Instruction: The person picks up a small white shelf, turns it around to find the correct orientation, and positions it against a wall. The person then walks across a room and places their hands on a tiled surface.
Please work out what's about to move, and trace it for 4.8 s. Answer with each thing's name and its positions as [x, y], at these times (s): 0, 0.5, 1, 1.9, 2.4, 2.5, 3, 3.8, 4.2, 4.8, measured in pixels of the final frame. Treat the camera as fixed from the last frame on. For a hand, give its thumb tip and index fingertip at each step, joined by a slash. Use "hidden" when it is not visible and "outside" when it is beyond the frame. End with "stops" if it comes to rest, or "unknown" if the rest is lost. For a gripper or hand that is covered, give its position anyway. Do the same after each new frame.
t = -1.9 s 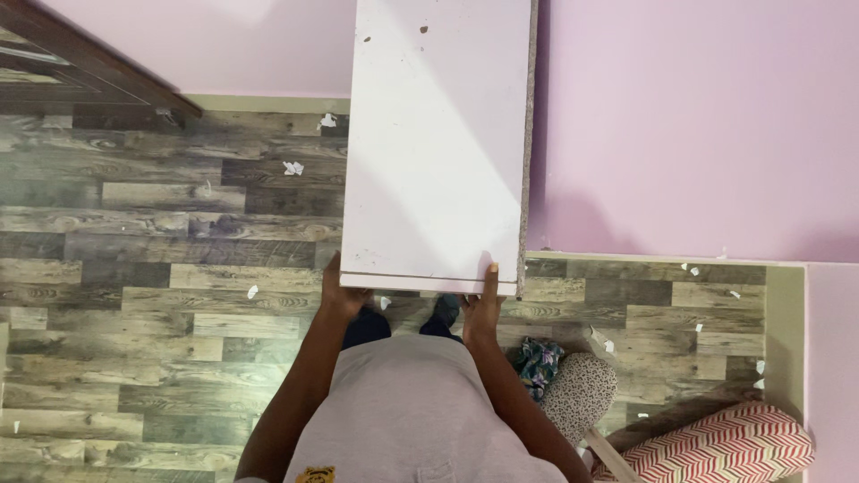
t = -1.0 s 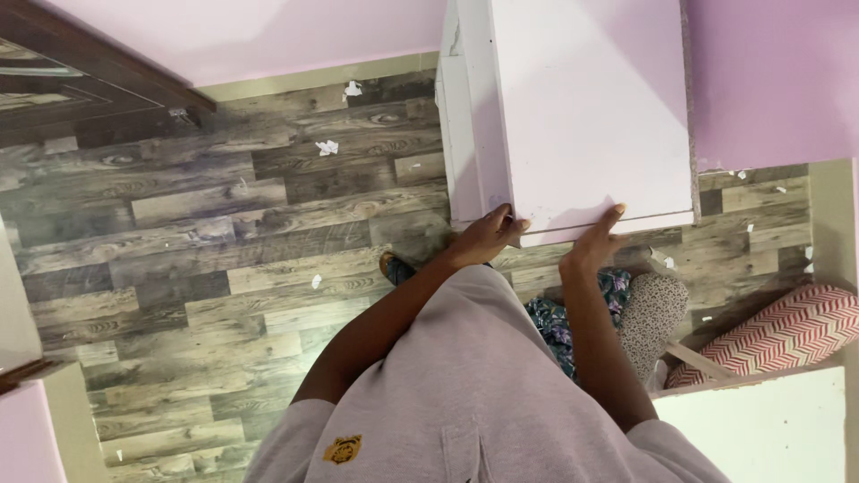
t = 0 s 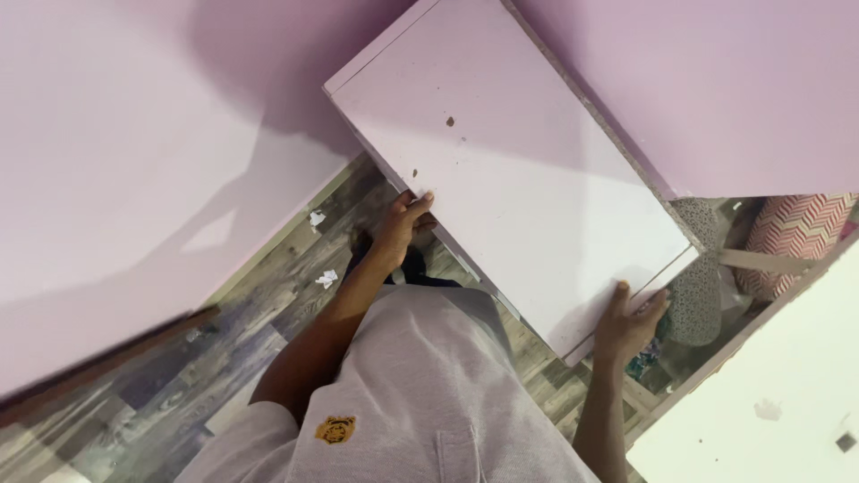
small white shelf unit: [510, 174] [504, 153] [510, 145] [503, 166] [477, 136] [480, 131] [481, 127] [497, 128] [495, 140] [492, 146]
left hand: [429, 197]/[434, 197] [396, 167]/[404, 188] [380, 118]/[399, 143] [373, 95]/[386, 114] [347, 80]/[362, 98] [347, 80]/[361, 97] [350, 85]/[363, 95] [348, 76]/[358, 83] [351, 79]/[359, 85] [351, 70]/[361, 79]
right hand: [620, 283]/[653, 287] [451, 161]/[489, 133] [440, 36]/[499, 3] [466, 1]/[512, 24] outside/[477, 17] outside/[475, 15] outside outside outside outside

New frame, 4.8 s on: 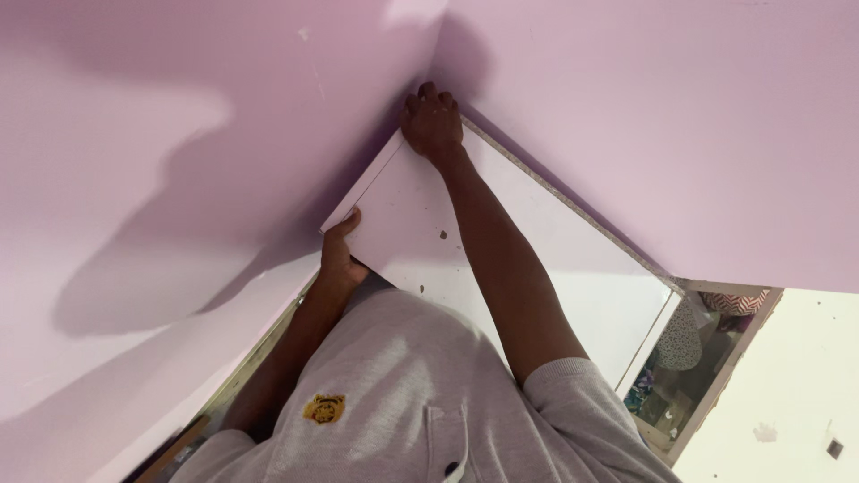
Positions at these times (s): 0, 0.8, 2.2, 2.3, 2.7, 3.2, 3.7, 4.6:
small white shelf unit: [494, 252] [494, 242] [495, 244] [503, 249] [500, 260] [536, 264] [547, 276] [533, 266]
left hand: [360, 210]/[365, 208] [357, 195]/[368, 195] [452, 284]/[412, 269] [455, 285]/[413, 269] [470, 291]/[415, 281] [517, 378]/[513, 350] [557, 424]/[576, 371] [545, 385]/[551, 358]
right hand: [407, 110]/[413, 106] [413, 98]/[420, 94] [503, 349]/[519, 314] [506, 347]/[524, 313] [592, 333]/[593, 314] [628, 359]/[609, 341] [654, 361]/[618, 358] [633, 317]/[593, 319]

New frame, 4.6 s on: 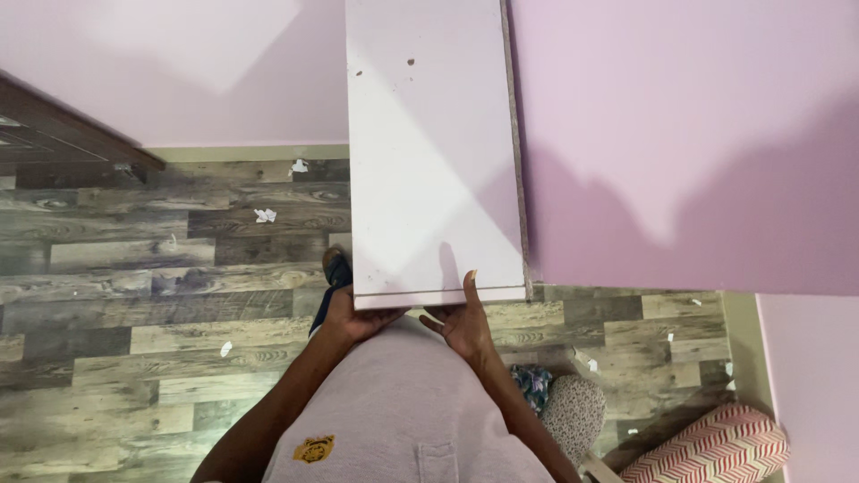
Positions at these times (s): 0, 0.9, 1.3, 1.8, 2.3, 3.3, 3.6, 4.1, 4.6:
small white shelf unit: [435, 145] [431, 144] [431, 141] [436, 136] [441, 145] [401, 190] [401, 190] [401, 190] hidden
left hand: [362, 282]/[390, 278] [358, 285]/[383, 283] [353, 280]/[380, 279] [362, 299]/[379, 293] [366, 279]/[400, 271] [210, 454]/[220, 476] outside [193, 475]/[197, 481] [200, 459]/[213, 456]
right hand: [474, 277]/[451, 283] [474, 279]/[446, 287] [481, 275]/[465, 281] [496, 271]/[482, 276] [497, 267]/[481, 269] [355, 352]/[386, 336] [304, 355]/[322, 347] [184, 348]/[208, 341] [164, 334]/[182, 320]

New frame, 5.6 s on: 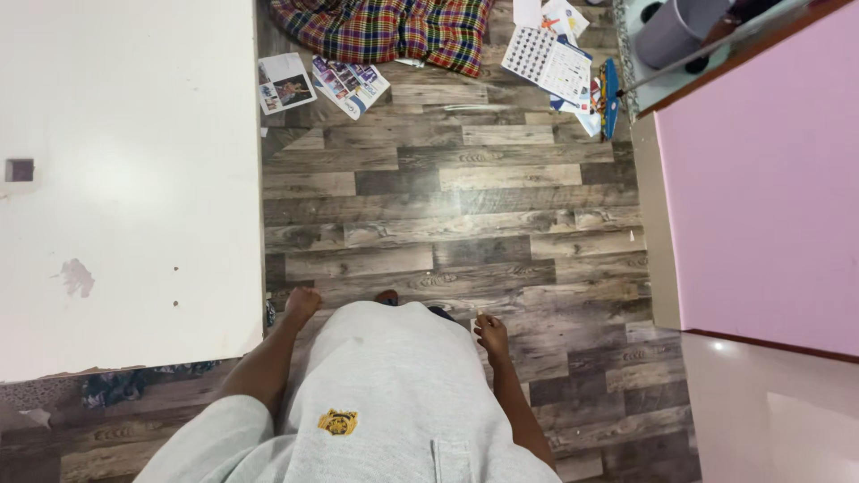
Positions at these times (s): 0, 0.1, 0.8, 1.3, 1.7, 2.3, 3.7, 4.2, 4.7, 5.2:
left hand: [331, 301]/[324, 300] [331, 285]/[329, 293] [334, 144]/[335, 155] [326, 81]/[328, 90] outside outside outside outside outside outside
right hand: [477, 310]/[475, 315] [473, 293]/[470, 300] [460, 146]/[467, 160] [445, 92]/[451, 98] [454, 40]/[462, 41] outside outside outside outside outside

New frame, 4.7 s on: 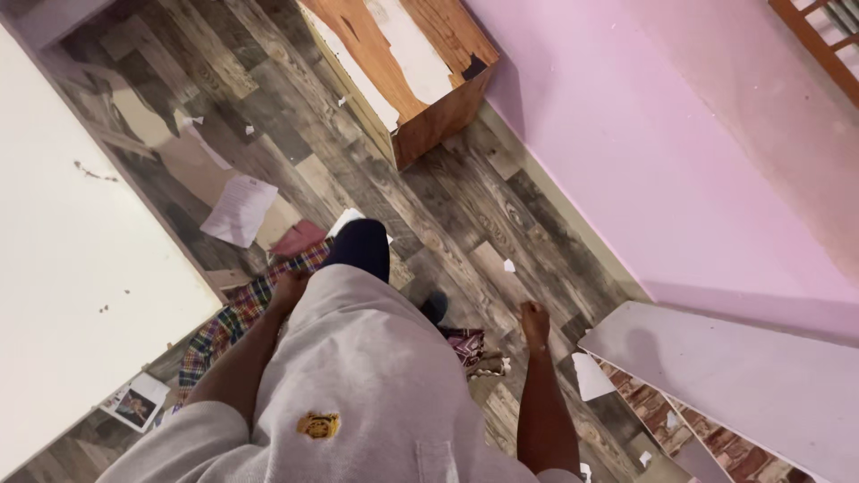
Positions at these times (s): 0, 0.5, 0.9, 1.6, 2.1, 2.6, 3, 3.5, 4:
left hand: [314, 265]/[312, 273] [302, 245]/[301, 260] [263, 187]/[263, 200] [223, 110]/[224, 119] [194, 87]/[201, 90] [148, 80]/[156, 90] [126, 34]/[134, 43] outside outside
right hand: [518, 294]/[516, 297] [440, 256]/[444, 263] [413, 68]/[412, 77] [349, 32]/[353, 40] outside/[291, 10] outside outside outside outside

